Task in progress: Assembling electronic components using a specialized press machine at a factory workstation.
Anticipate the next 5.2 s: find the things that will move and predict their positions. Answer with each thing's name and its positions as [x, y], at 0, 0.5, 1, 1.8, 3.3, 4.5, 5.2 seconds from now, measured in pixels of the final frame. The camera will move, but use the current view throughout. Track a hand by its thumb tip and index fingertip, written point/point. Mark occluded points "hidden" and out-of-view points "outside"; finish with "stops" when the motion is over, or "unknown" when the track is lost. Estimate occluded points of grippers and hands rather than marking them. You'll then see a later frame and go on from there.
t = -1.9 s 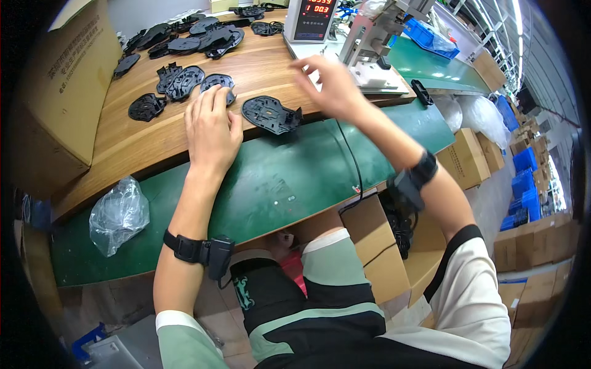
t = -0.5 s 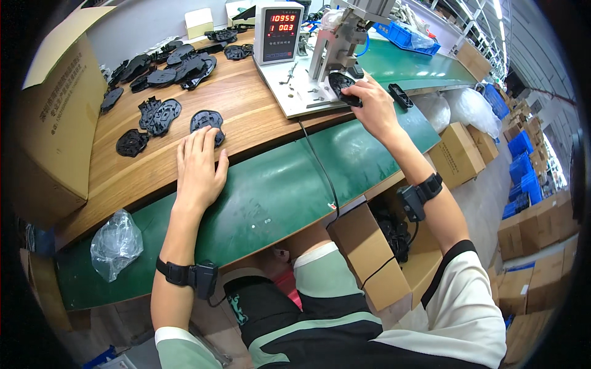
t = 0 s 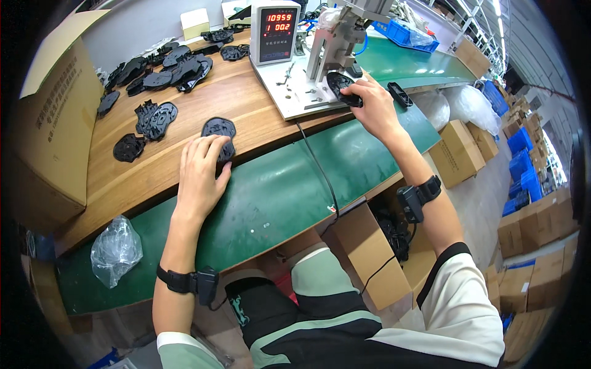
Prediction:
black plastic mouse base plate: [343, 89] [344, 91] [344, 89] [346, 90] [405, 250] hidden hidden
black plastic mouse base plate: [219, 136] [219, 134] [220, 135] [222, 135] [336, 91] stops
black plastic mouse base plate: [161, 120] [161, 120] [161, 120] [161, 120] [161, 120] [161, 120] [211, 131]
left hand: [224, 164]/[224, 136] [222, 159]/[226, 132] [223, 160]/[227, 132] [229, 160]/[232, 137] [335, 113]/[345, 96] [279, 115]/[277, 85] [235, 163]/[225, 138]
right hand: [356, 104]/[347, 91] [354, 103]/[347, 93] [357, 104]/[347, 91] [357, 105]/[348, 93] [403, 254]/[405, 247] [354, 113]/[345, 95] [354, 111]/[345, 95]

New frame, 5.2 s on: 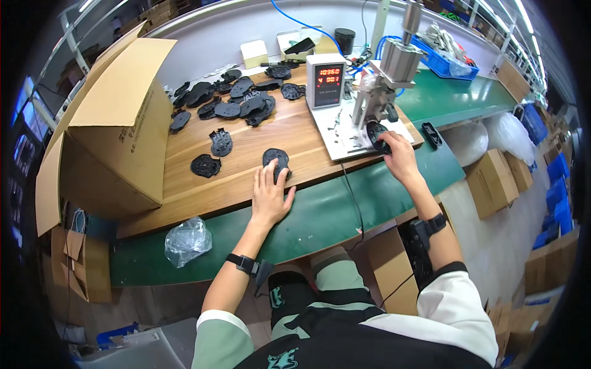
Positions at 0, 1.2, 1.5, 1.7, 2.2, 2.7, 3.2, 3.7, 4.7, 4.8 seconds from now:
black plastic mouse base plate: [378, 137] [443, 205] [424, 261] [417, 264] hidden hidden hidden hidden hidden hidden
black plastic mouse base plate: [276, 162] [377, 135] [378, 136] [379, 136] [380, 133] [377, 139] [377, 138] [378, 136] hidden hidden
black plastic mouse base plate: [205, 166] [205, 166] [205, 166] [205, 166] [205, 166] [198, 167] [244, 187] [332, 161] [373, 135] [374, 135]
left hand: [293, 187]/[287, 169] [375, 154]/[387, 140] [374, 157]/[388, 142] [376, 157]/[390, 142] [377, 155]/[386, 131] [240, 167]/[221, 149] [253, 211]/[254, 193] [327, 183]/[338, 168] [380, 156]/[394, 144] [376, 156]/[390, 143]
right hand: [389, 153]/[382, 140] [441, 211]/[446, 201] [421, 260]/[425, 253] [416, 266]/[420, 257] [384, 160]/[388, 136] [387, 153]/[383, 139] [383, 154]/[381, 140] [385, 149]/[384, 137] [422, 243]/[432, 232] [420, 232]/[430, 219]

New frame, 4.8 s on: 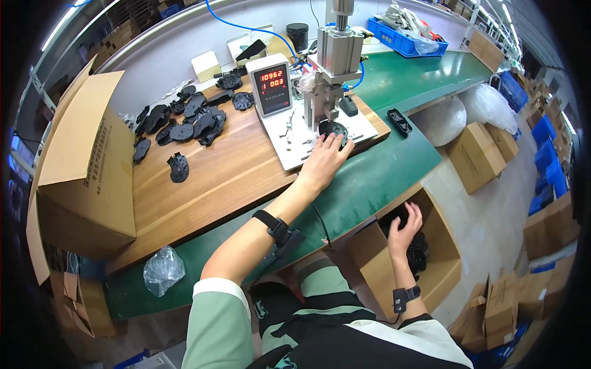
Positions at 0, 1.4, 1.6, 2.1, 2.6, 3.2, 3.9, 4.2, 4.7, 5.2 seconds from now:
black plastic mouse base plate: [333, 134] [339, 135] [337, 134] [361, 139] [427, 234] hidden hidden hidden hidden hidden
black plastic mouse base plate: [178, 168] [226, 192] [226, 197] [331, 152] [340, 132] [337, 131] [339, 131] [340, 140] [341, 137] [338, 136]
black plastic mouse base plate: hidden hidden hidden hidden hidden hidden hidden hidden [231, 148] [262, 182]
black plastic mouse base plate: hidden hidden hidden hidden hidden hidden hidden hidden [213, 139] [234, 165]
left hand: [342, 155]/[355, 139] [233, 213]/[225, 193] [224, 215]/[226, 198] [321, 177]/[337, 157] [341, 151]/[349, 135] [335, 152]/[345, 135] [332, 156]/[340, 131] [322, 154]/[325, 131] [240, 168]/[234, 154] [267, 202]/[267, 182]
right hand: [405, 226]/[414, 212] [348, 152]/[341, 140] [344, 148]/[337, 140] [366, 149]/[362, 137] [424, 233]/[426, 224] [410, 320]/[419, 325] [359, 178]/[355, 144] [350, 156]/[343, 140] stops

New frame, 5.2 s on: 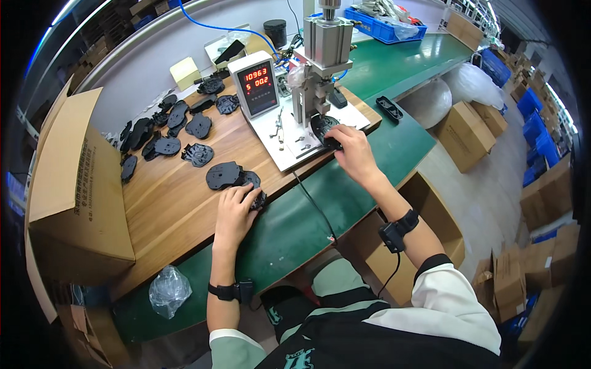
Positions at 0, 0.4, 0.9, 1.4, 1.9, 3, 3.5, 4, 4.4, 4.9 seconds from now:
black plastic mouse base plate: [326, 131] [325, 131] [410, 200] [411, 238] hidden hidden hidden hidden hidden hidden
black plastic mouse base plate: [252, 188] [237, 181] [329, 132] [324, 127] [321, 128] [324, 131] [325, 131] [324, 130] [349, 126] [417, 234]
black plastic mouse base plate: [223, 175] [213, 179] [213, 179] [213, 179] [213, 179] [210, 182] [242, 196] [257, 198] [328, 146] [331, 130]
left hand: [261, 209]/[257, 187] [239, 192]/[234, 176] [331, 153]/[342, 137] [332, 149]/[340, 132] [327, 148]/[338, 132] [214, 190]/[217, 171] [242, 218]/[240, 199] [251, 220]/[256, 200] [308, 166]/[320, 145] [326, 149]/[334, 129]
right hand: [339, 149]/[330, 136] [337, 149]/[328, 136] [408, 209]/[411, 201] [409, 238]/[411, 231] [393, 229]/[400, 215] [337, 142]/[327, 132] [338, 142]/[328, 133] [337, 142]/[328, 133] [362, 136]/[355, 127] [415, 233]/[417, 226]

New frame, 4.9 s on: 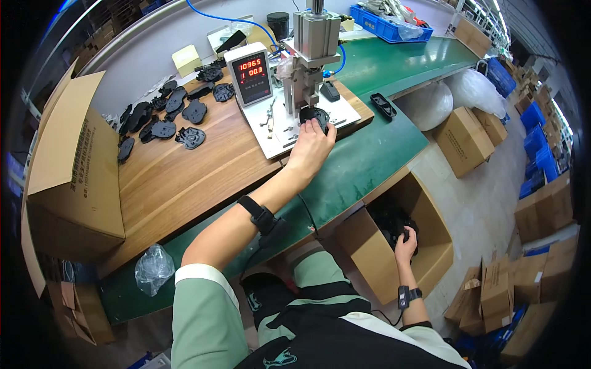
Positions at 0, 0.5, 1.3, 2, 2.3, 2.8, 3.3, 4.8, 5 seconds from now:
black plastic mouse base plate: [314, 119] [312, 118] [315, 123] [315, 123] [318, 121] [390, 204] [398, 234] hidden hidden
black plastic mouse base plate: [190, 137] [190, 137] [192, 134] [222, 181] [242, 162] [315, 118] [320, 116] [310, 121] [311, 124]
left hand: [316, 140]/[325, 121] [315, 139]/[325, 121] [202, 151]/[199, 137] [221, 211]/[233, 188] [241, 186]/[247, 164] [316, 140]/[326, 122] [323, 133]/[326, 120] [240, 175]/[231, 162] [245, 179]/[242, 171]
right hand: [403, 233]/[405, 226] [368, 191]/[369, 173] [328, 138]/[320, 124] [329, 135]/[319, 125] [329, 133]/[320, 123] [388, 209]/[392, 200] [394, 234]/[397, 226] [328, 134]/[323, 122] [332, 134]/[328, 123]

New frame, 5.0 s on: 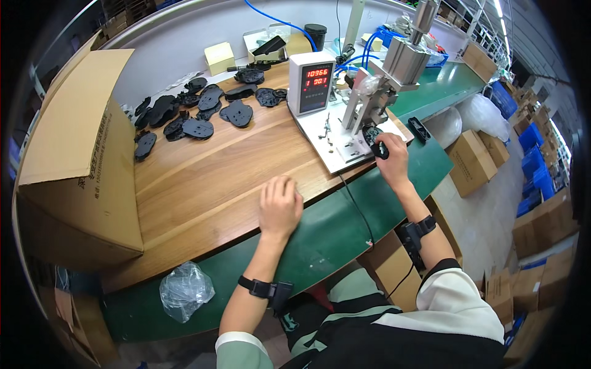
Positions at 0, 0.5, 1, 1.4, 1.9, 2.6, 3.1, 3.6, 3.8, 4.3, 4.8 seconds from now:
left hand: [297, 192]/[295, 183] [319, 202]/[320, 199] [319, 202]/[320, 198] [316, 199]/[319, 194] [302, 204]/[306, 190] [292, 210]/[297, 199] [298, 203]/[302, 190] [257, 201]/[244, 180] [210, 194]/[191, 177] [239, 217]/[209, 199] [207, 214]/[184, 201]
right hand: [381, 151]/[379, 141] [382, 150]/[381, 139] [381, 151]/[380, 139] [380, 150]/[379, 139] [392, 150]/[393, 140] [416, 251]/[415, 250] [412, 221]/[414, 212] [359, 207]/[360, 194] [357, 209]/[359, 193] [373, 226]/[373, 206] [355, 217]/[353, 192]

